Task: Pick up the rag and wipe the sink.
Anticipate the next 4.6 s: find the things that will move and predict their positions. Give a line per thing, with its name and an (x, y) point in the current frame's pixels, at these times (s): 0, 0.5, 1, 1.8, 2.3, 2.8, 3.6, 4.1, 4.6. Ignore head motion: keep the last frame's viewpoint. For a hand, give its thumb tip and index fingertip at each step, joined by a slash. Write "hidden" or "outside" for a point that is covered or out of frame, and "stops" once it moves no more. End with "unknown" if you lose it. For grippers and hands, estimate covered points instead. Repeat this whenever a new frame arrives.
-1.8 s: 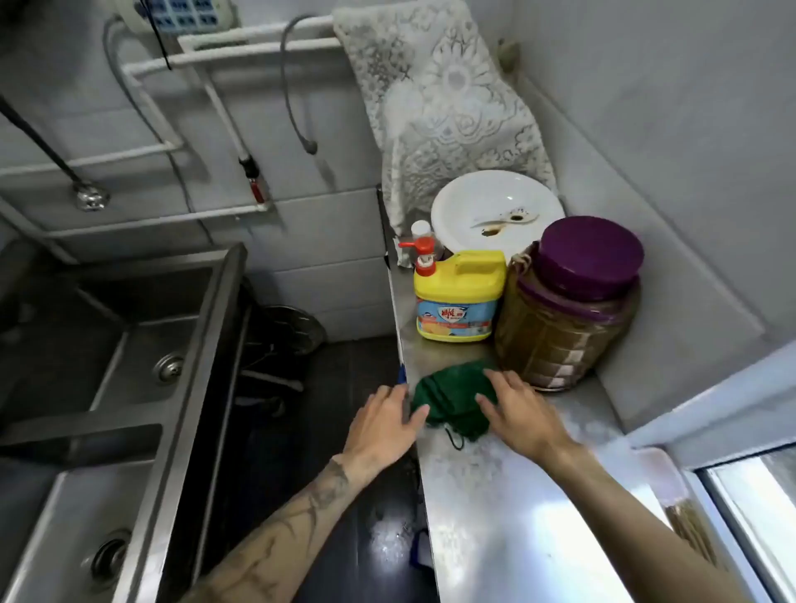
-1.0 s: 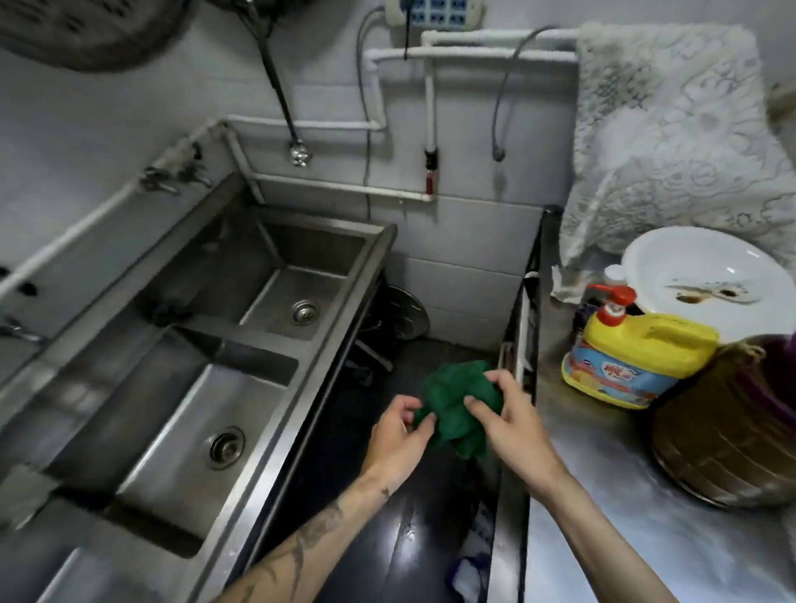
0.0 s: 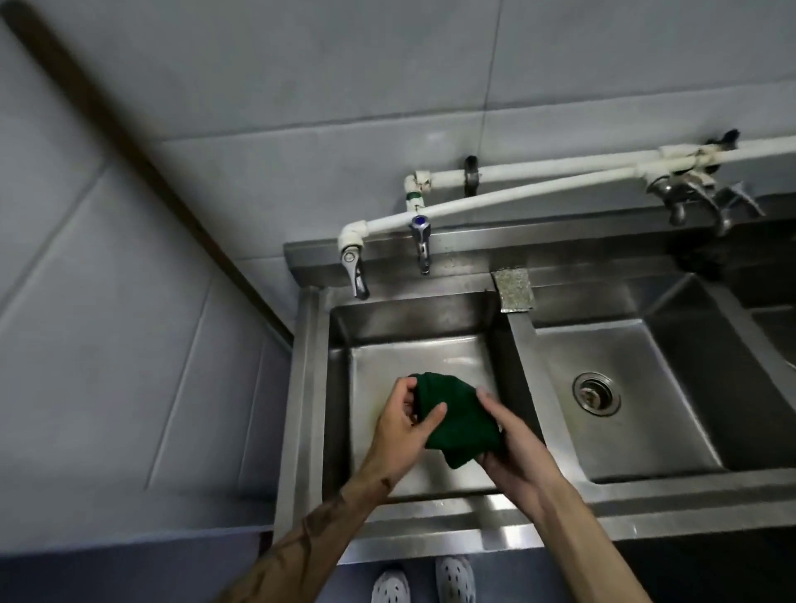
green cleaning rag: (456, 418) (405, 389) (375, 357) (372, 365) (372, 379) (375, 375) (377, 400) (378, 427) (383, 447)
left hand: (443, 406)/(430, 387) (374, 389)/(369, 383) (344, 365)/(335, 343) (341, 362)/(332, 337) (342, 361)/(332, 337) (341, 360)/(331, 337) (335, 357)/(319, 335) stops
right hand: (469, 401)/(456, 399) (415, 389)/(422, 372) (380, 357)/(384, 340) (357, 373)/(356, 355) (353, 394)/(353, 364) (356, 388)/(357, 364) (360, 416)/(362, 387) (367, 443)/(365, 412) (380, 474)/(367, 442)

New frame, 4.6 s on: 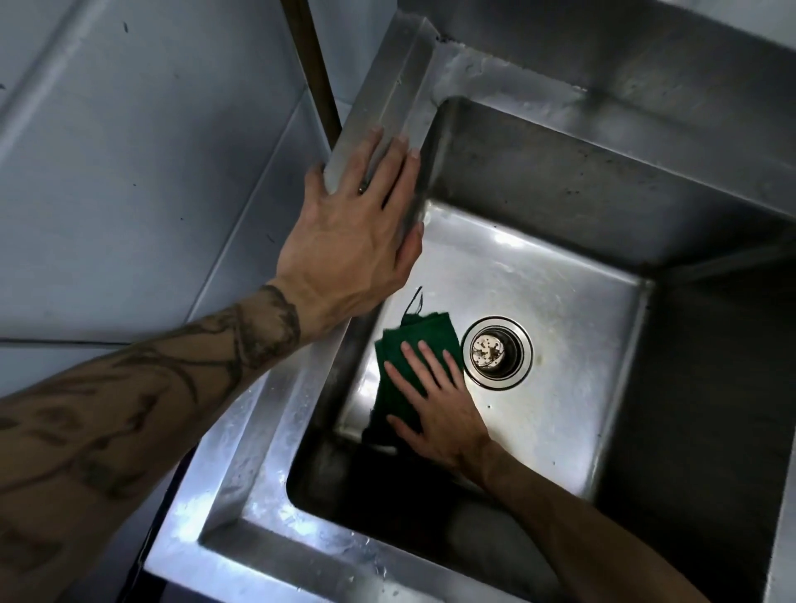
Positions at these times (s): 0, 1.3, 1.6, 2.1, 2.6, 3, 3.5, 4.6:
green cleaning rag: (413, 379) (484, 416) (525, 422) (559, 404) (581, 343) (555, 308) (485, 277) (424, 269)
left hand: (421, 216)/(402, 146) (418, 244)/(398, 169) (402, 238)/(397, 159) (409, 247)/(395, 177) (407, 240)/(397, 167) (411, 245)/(395, 167) (418, 244)/(394, 173) (416, 241)/(399, 177)
right hand: (392, 414)/(393, 361) (456, 451)/(461, 396) (501, 452)/(513, 400) (523, 412)/(550, 366) (551, 339)/(583, 302) (522, 301)/(548, 265) (445, 277)/(466, 238) (451, 259)/(468, 255)

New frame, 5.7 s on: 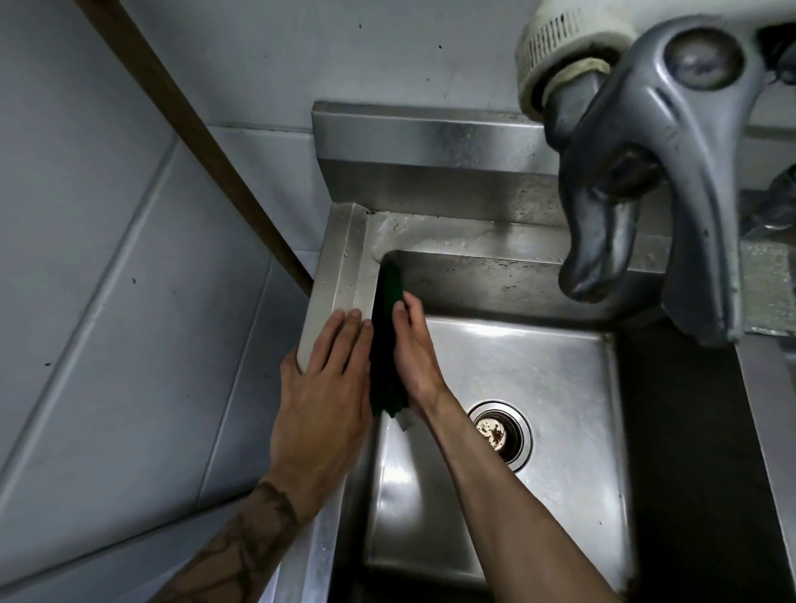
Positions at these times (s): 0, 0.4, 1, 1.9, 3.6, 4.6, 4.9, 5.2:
green cleaning rag: (388, 338) (390, 342) (381, 444) (368, 562) outside (645, 561) (649, 506) (653, 454)
left hand: (369, 363)/(363, 327) (370, 368)/(362, 325) (368, 376)/(358, 327) (368, 369)/(360, 328) outside/(386, 553) (393, 422)/(382, 380) (434, 377)/(412, 338) (423, 373)/(408, 327)
right hand: (395, 304)/(391, 292) (384, 356)/(392, 309) (376, 486)/(370, 409) (355, 575)/(369, 509) outside (691, 572)/(710, 581) unknown

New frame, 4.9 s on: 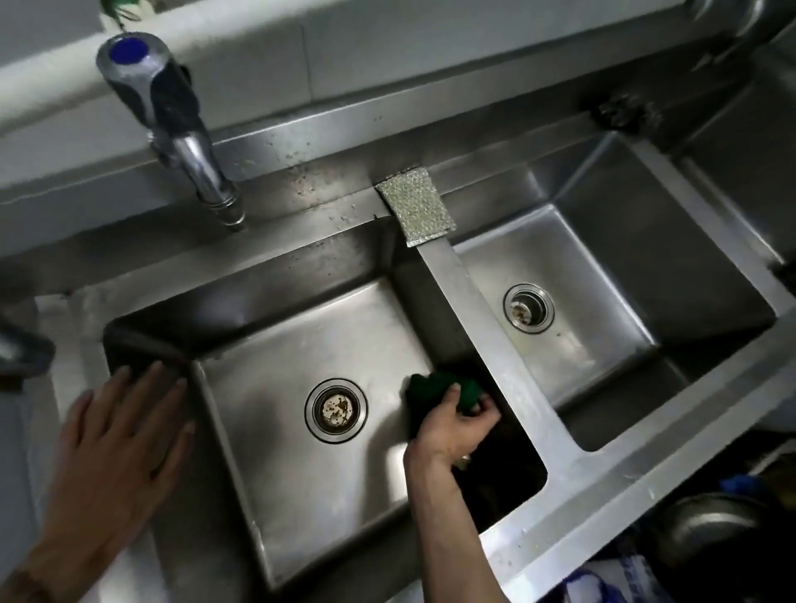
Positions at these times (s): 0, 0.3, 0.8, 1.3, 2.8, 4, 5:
green cleaning rag: (434, 395) (420, 358) (397, 298) (378, 272) (204, 374) (538, 238) (460, 286)
left hand: (190, 419)/(174, 391) (191, 418)/(169, 381) (194, 407)/(175, 382) (185, 406)/(164, 387) (170, 413)/(153, 378) (488, 266)/(452, 247) (474, 270)/(446, 256)

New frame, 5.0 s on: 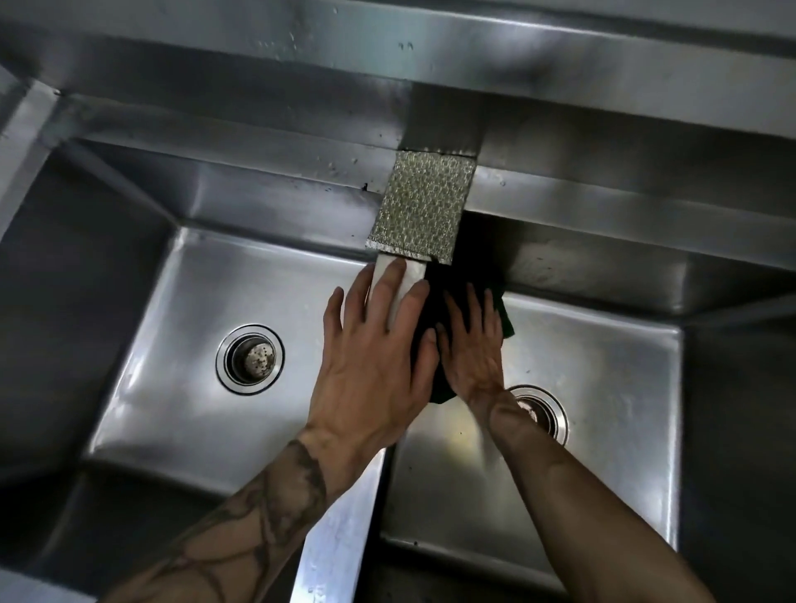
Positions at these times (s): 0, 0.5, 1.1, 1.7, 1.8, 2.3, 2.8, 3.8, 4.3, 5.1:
green cleaning rag: (464, 338) (447, 383) (608, 377) (454, 372) (450, 404) (450, 478) (456, 481) (606, 371) (586, 353) (448, 323)
right hand: (443, 327)/(451, 296) (421, 377)/(431, 332) (620, 381)/(637, 349) (419, 395)/(429, 351) (420, 431)/(425, 382) (449, 530)/(433, 478) (455, 528)/(438, 475) (578, 369)/(595, 336) (584, 362)/(585, 350) (422, 316)/(430, 290)

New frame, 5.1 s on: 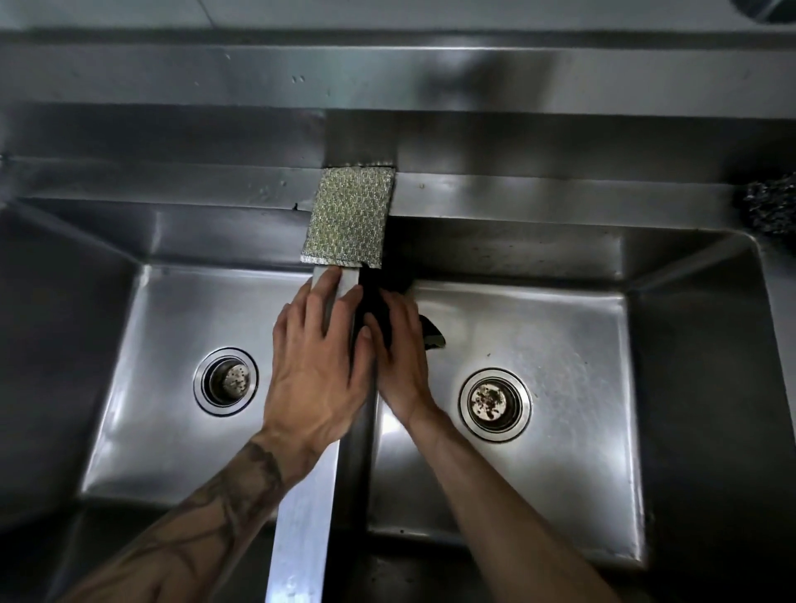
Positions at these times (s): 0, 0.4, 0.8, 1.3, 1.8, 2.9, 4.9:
green cleaning rag: (396, 321) (387, 321) (370, 407) (361, 448) (355, 530) outside hidden
left hand: (361, 332)/(354, 291) (363, 330)/(354, 291) (359, 330)/(354, 290) (360, 332)/(353, 292) (362, 334)/(352, 294) (354, 456)/(322, 398) (408, 316)/(382, 262)
right hand: (370, 318)/(376, 293) (369, 319)/(375, 287) (365, 417)/(356, 381) (346, 487)/(353, 431) (348, 580)/(340, 510) outside/(403, 581) unknown

